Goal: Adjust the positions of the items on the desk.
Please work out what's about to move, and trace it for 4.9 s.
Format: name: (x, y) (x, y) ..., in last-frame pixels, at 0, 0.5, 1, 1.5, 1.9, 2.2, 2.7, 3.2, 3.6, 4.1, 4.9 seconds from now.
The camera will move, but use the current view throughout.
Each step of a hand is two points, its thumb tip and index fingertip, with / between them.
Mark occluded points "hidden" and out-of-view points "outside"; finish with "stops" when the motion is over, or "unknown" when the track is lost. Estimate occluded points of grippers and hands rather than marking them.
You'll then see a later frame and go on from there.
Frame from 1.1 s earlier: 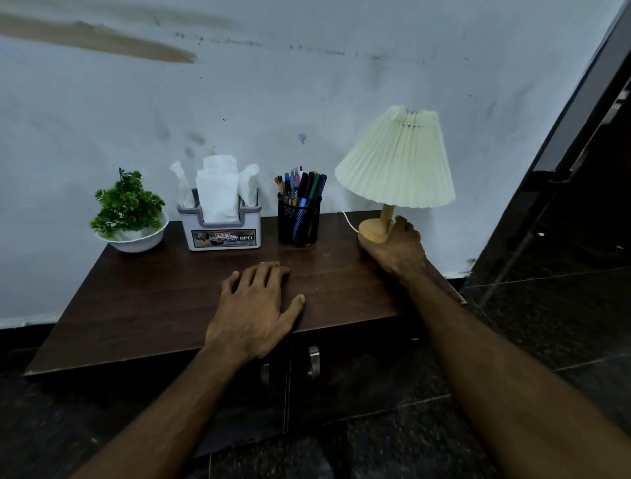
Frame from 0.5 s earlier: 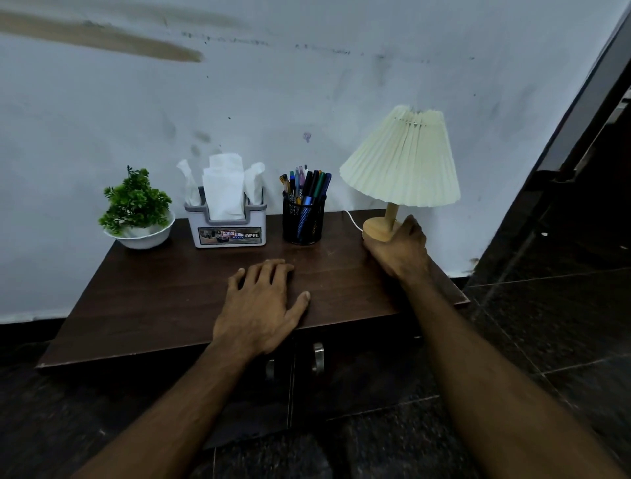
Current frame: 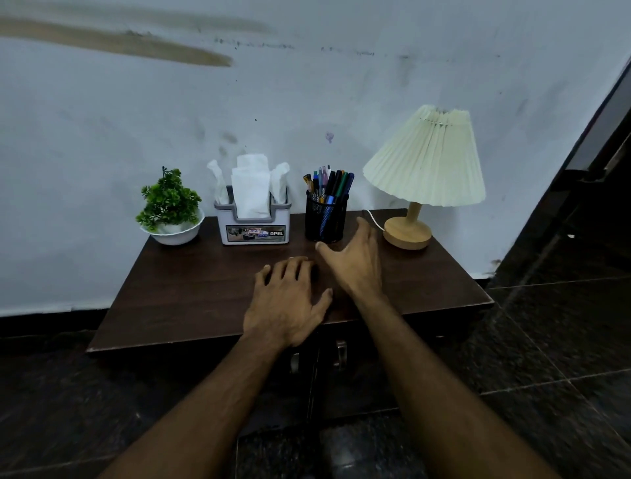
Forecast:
right hand: (319, 242)/(361, 217) (303, 221)/(346, 202) (317, 229)/(350, 207) (310, 210)/(362, 195) (303, 189)/(354, 183) (312, 180)/(350, 183) (325, 173)/(346, 180) (325, 166)/(342, 182) (337, 170)/(340, 183) (307, 206)/(352, 193) (314, 223)/(347, 200)

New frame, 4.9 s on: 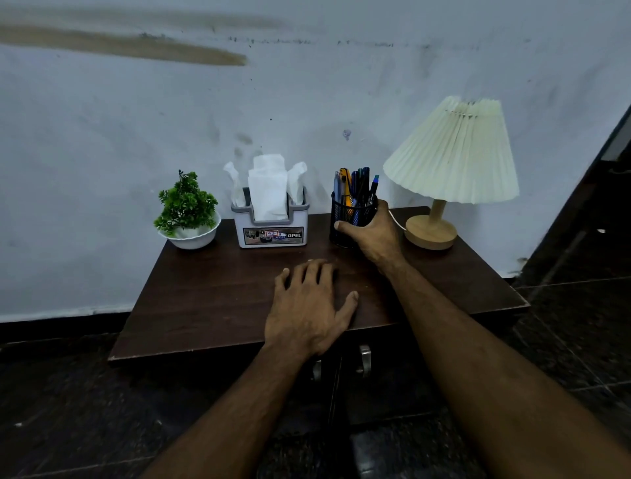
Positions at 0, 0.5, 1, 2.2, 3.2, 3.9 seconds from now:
left hand: (355, 291)/(335, 268) (321, 296)/(306, 273) (229, 286)/(214, 269) (170, 294)/(158, 275) stops
right hand: (333, 224)/(367, 200) (333, 241)/(349, 218) (279, 212)/(298, 200) (197, 241)/(198, 226) (188, 245)/(194, 239) (186, 246)/(190, 238)

